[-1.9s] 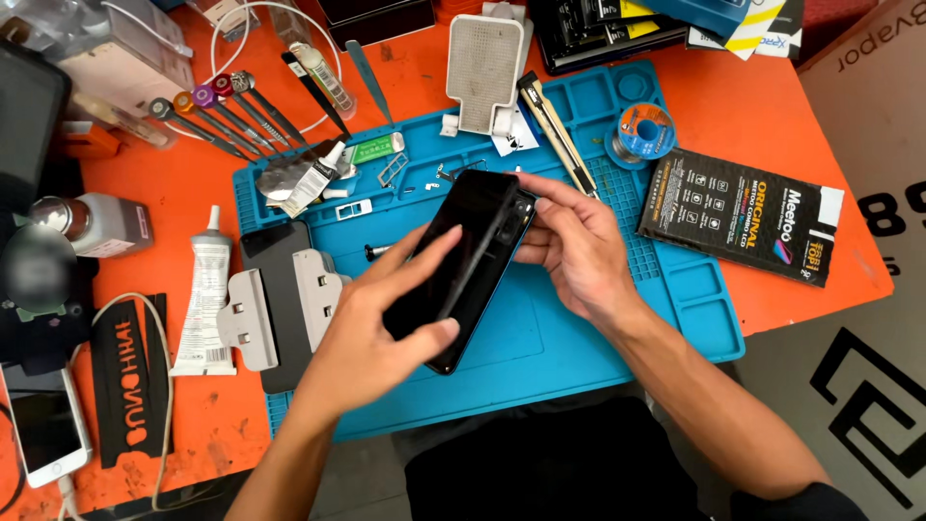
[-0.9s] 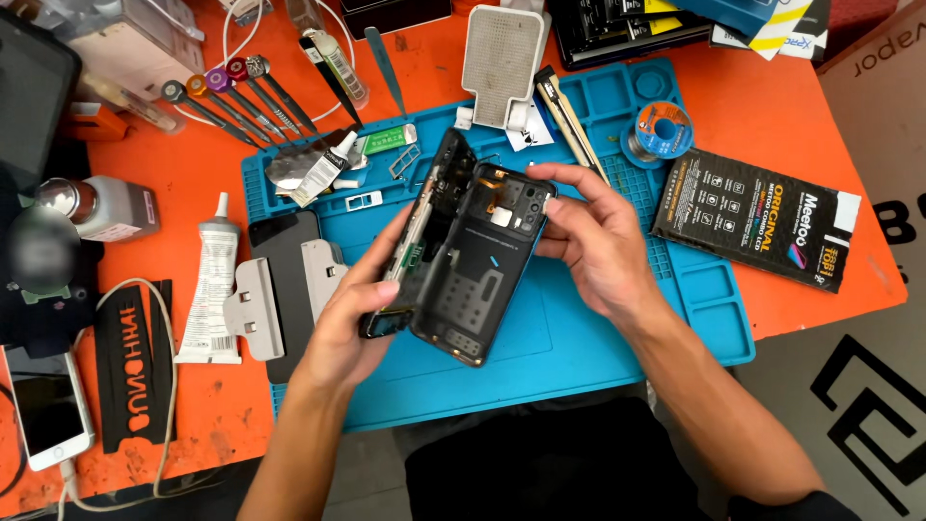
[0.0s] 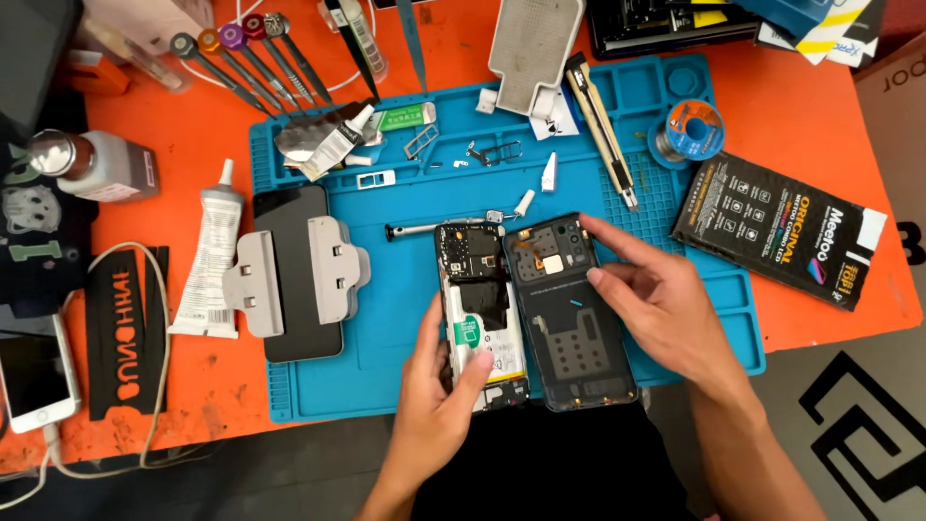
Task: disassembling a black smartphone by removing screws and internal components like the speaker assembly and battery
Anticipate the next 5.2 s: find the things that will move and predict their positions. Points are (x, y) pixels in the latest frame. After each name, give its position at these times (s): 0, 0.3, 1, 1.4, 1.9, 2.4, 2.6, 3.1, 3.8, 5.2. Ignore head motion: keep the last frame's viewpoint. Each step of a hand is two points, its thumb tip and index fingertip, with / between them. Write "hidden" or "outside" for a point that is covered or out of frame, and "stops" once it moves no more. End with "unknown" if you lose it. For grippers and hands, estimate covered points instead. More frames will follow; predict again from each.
left hand: (482, 350)/(449, 286) (484, 369)/(441, 305) (496, 371)/(427, 277) (490, 375)/(426, 278) (491, 374)/(430, 276) (406, 231)/(410, 224) (404, 220)/(400, 214) (409, 228)/(391, 211) (468, 256)/(430, 206) (527, 255)/(511, 242)
right hand: (591, 273)/(577, 217) (584, 279)/(572, 221) (576, 283)/(571, 226) (574, 276)/(574, 225) (567, 277)/(571, 233) (561, 261)/(562, 234) (564, 262)/(564, 234) (541, 279)/(543, 246) (513, 303)/(515, 281) (516, 317)/(516, 297)

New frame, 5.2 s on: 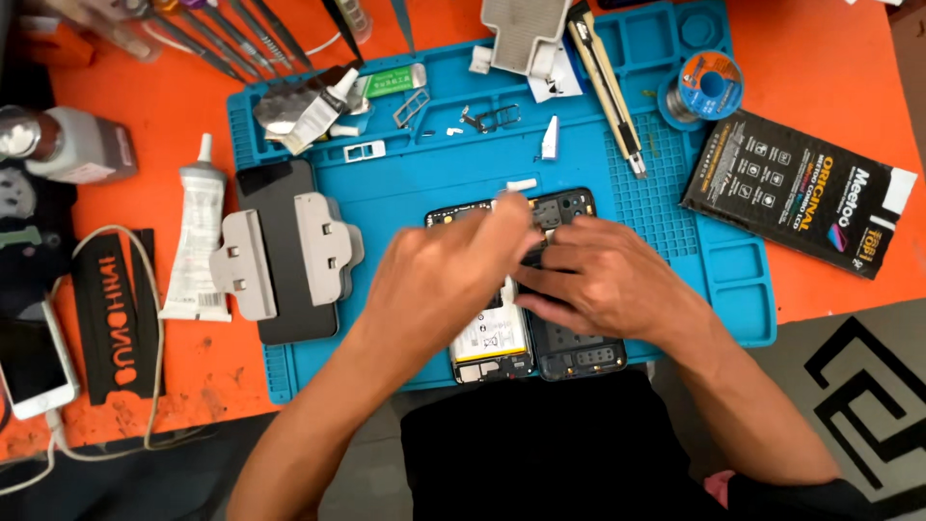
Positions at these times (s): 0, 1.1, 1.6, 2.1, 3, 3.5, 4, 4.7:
left hand: (529, 233)/(511, 220) (462, 259)/(481, 252) (519, 260)/(502, 285) (524, 230)/(517, 244) (493, 244)/(506, 255) (512, 280)/(486, 265) (508, 263)/(517, 242) (448, 247)/(454, 237)
right hand: (518, 298)/(518, 276) (514, 305)/(513, 279) (521, 305)/(537, 290) (519, 307)/(512, 287) (525, 296)/(542, 290) (525, 296)/(553, 301) (523, 293)/(550, 297) (531, 256)/(527, 252)

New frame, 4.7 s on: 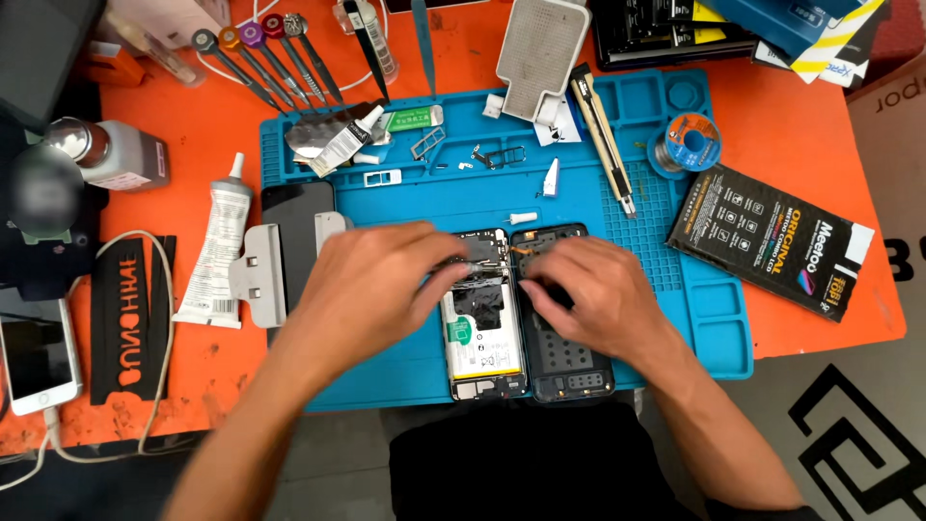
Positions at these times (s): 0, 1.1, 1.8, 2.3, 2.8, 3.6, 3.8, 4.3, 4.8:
silver precision screwdriver: (470, 269) (468, 270) (423, 292) (437, 284) (452, 276) (459, 287) (453, 294) (446, 293) (415, 271)
left hand: (453, 265)/(459, 256) (449, 276)/(459, 273) (407, 300)/(405, 295) (398, 291)/(417, 296) (440, 271)/(440, 271) (453, 287)/(465, 279) (463, 288)/(476, 282) (447, 296)/(462, 283) (422, 272)/(388, 234)
right hand: (526, 280)/(523, 276) (513, 295)/(534, 292) (497, 308)/(484, 265) (498, 309)/(484, 268) (499, 290)/(503, 257) (523, 275)/(522, 278) (507, 277)/(508, 280) (504, 281)/(497, 282) (496, 289)/(493, 264)

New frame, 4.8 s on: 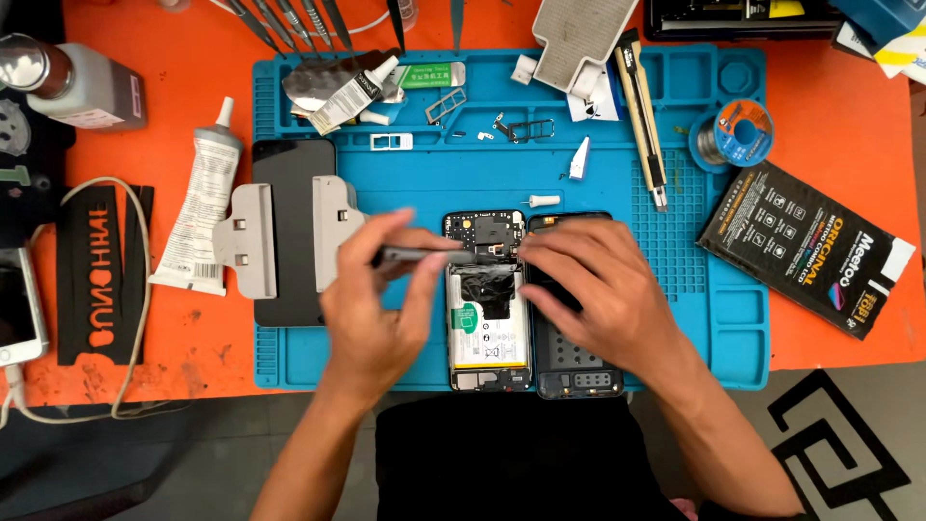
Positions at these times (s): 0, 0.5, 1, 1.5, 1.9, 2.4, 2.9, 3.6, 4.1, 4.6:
silver precision screwdriver: (431, 256) (435, 260) hidden hidden hidden hidden (389, 240) (385, 240) (401, 241) (419, 227)
left hand: (439, 257)/(405, 212) (449, 266)/(437, 215) (512, 260)/(473, 240) (450, 291)/(522, 241) (501, 267)/(482, 247) (471, 278)/(497, 235) (433, 244)/(386, 211) (420, 240)/(380, 210) (434, 239)/(402, 218) (463, 214)/(420, 199)
right hand: (516, 280)/(516, 253) (510, 306)/(508, 253) stops

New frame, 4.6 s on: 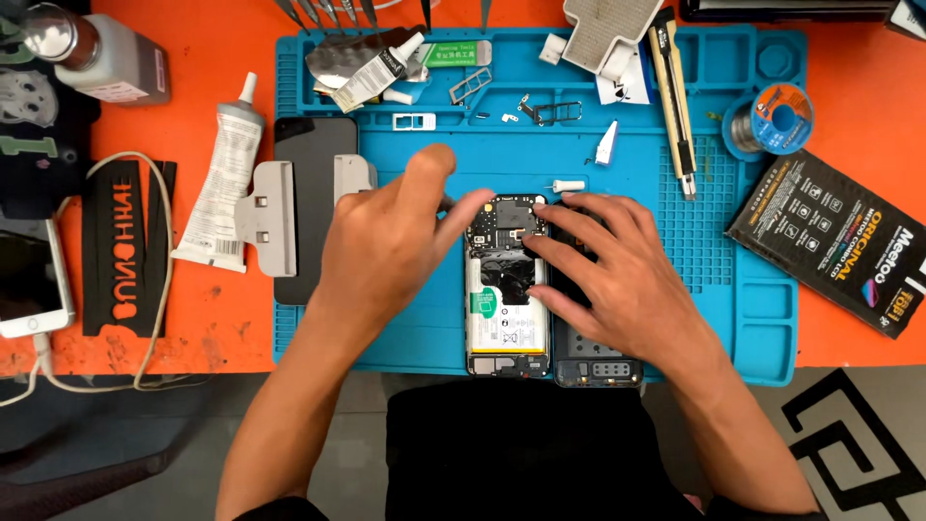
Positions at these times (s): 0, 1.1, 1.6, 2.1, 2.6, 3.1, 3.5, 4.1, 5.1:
silver precision screwdriver: (443, 205) hidden hidden hidden (420, 209) (407, 180) (424, 190) hidden hidden
left hand: (488, 194)/(446, 176) (494, 200)/(460, 188) (467, 239)/(488, 192) (485, 220)/(444, 206) (445, 224)/(425, 166) (439, 189)/(402, 142) (454, 198)/(428, 155) (491, 173)/(442, 152) (469, 211)/(499, 161)

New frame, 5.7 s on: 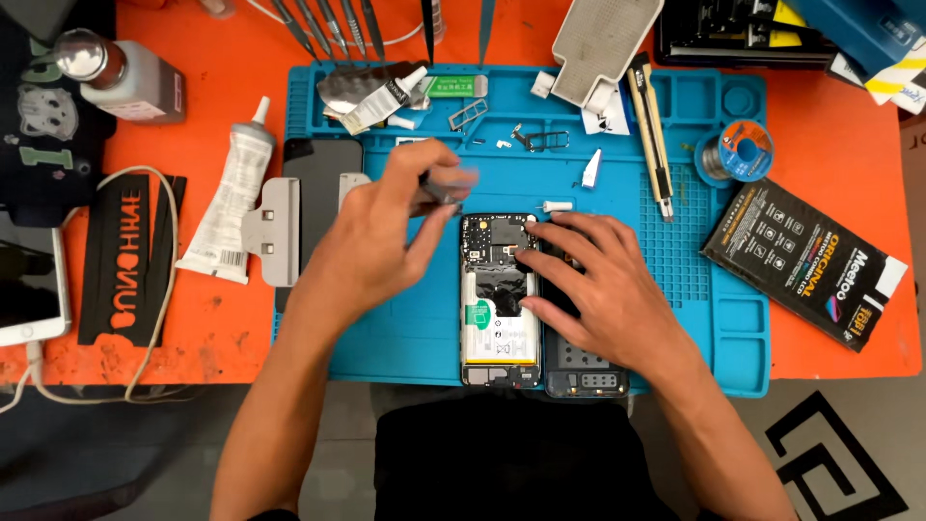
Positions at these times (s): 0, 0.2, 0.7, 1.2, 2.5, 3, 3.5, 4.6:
silver precision screwdriver: (438, 191) (399, 180) (414, 235) (419, 242) hidden hidden (408, 233) (442, 196)
left hand: (449, 212)/(454, 167) (435, 186)/(389, 150) (448, 247)/(411, 209) (452, 254)/(417, 216) (474, 253)/(457, 218) (465, 277)/(489, 228) (443, 237)/(404, 202) (473, 205)/(445, 166)

